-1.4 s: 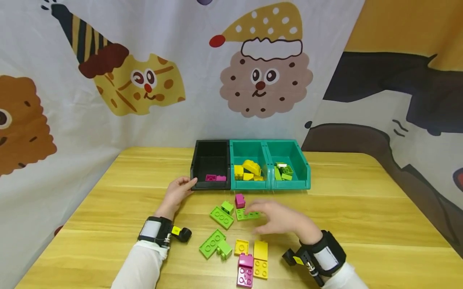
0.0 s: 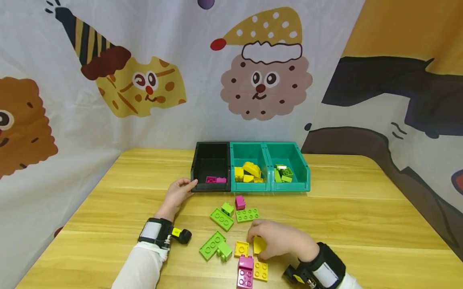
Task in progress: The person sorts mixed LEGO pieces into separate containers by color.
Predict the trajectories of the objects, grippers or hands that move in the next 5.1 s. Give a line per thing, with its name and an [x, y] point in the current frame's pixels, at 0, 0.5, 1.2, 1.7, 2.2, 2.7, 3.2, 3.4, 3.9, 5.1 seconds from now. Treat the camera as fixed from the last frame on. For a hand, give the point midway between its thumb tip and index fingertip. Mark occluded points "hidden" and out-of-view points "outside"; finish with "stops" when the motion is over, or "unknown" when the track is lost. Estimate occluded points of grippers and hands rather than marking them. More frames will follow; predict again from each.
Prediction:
yellow LEGO brick: [259, 245] [262, 229] [252, 181] [250, 174] [248, 172] [248, 174] [245, 177] stops
right hand: [256, 254] [259, 236] [251, 185] [247, 176] [247, 172] [246, 178] [254, 186] [256, 193] [256, 210] [242, 273]

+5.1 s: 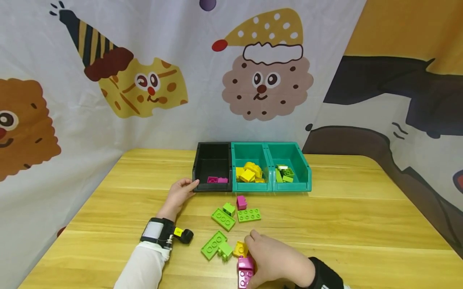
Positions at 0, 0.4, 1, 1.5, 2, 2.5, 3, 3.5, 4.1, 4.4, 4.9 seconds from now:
yellow studded LEGO piece: hidden hidden [259, 271] [262, 232] [261, 195] [258, 173] hidden hidden [260, 179] stops
right hand: [247, 270] [250, 275] [258, 275] [261, 237] [260, 197] [258, 175] [258, 176] [258, 180] [261, 190] [260, 201] [253, 206]

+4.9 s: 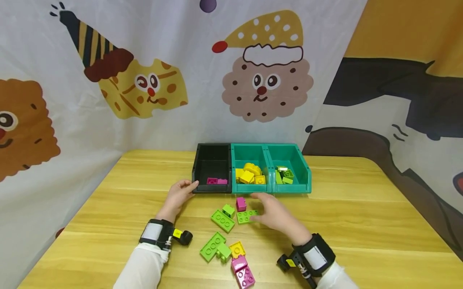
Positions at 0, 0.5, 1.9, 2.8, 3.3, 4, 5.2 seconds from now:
green studded LEGO plate: [247, 217] [248, 216] [261, 197] [281, 169] stops
right hand: [252, 207] [251, 219] [266, 199] [285, 173] [283, 176] [285, 176] [312, 186]

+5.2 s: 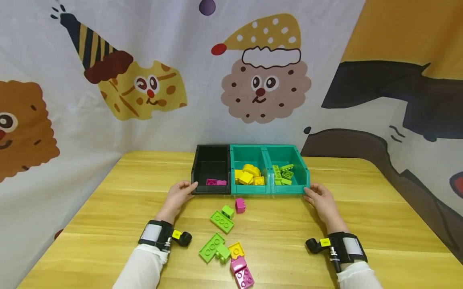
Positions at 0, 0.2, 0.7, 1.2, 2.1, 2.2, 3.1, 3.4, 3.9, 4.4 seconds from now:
green rectangular LEGO plate: [211, 248] [211, 248] [211, 248] [211, 248] [211, 248] [211, 248] [216, 244] [212, 240] [208, 219] [204, 190]
left hand: [196, 185] [196, 186] [196, 184] [198, 177] [211, 250] [212, 252] [211, 249] [208, 247] [205, 228] [201, 193]

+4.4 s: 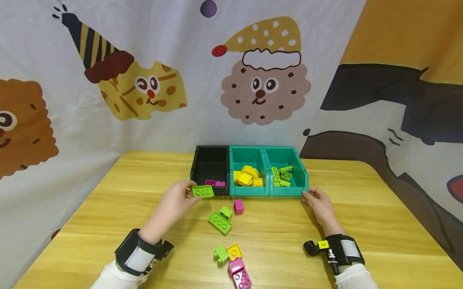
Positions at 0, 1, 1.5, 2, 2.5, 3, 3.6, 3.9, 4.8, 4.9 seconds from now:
green rectangular LEGO plate: [203, 191] [210, 173] [212, 174] [213, 176] [208, 178] stops
left hand: [200, 194] [206, 175] [209, 178] [212, 181] [225, 193] [230, 216] [234, 252] [230, 263] [230, 260] [230, 259]

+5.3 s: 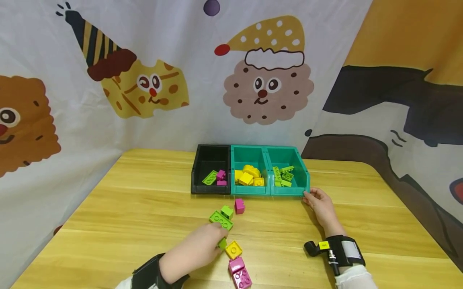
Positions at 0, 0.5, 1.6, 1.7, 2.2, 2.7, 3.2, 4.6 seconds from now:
small green LEGO brick: [222, 243] [215, 212] [218, 189] [217, 189] [249, 181] hidden hidden [282, 181]
left hand: [227, 248] [221, 214] [221, 188] [222, 188] [257, 184] [282, 175] [283, 187] [213, 180]

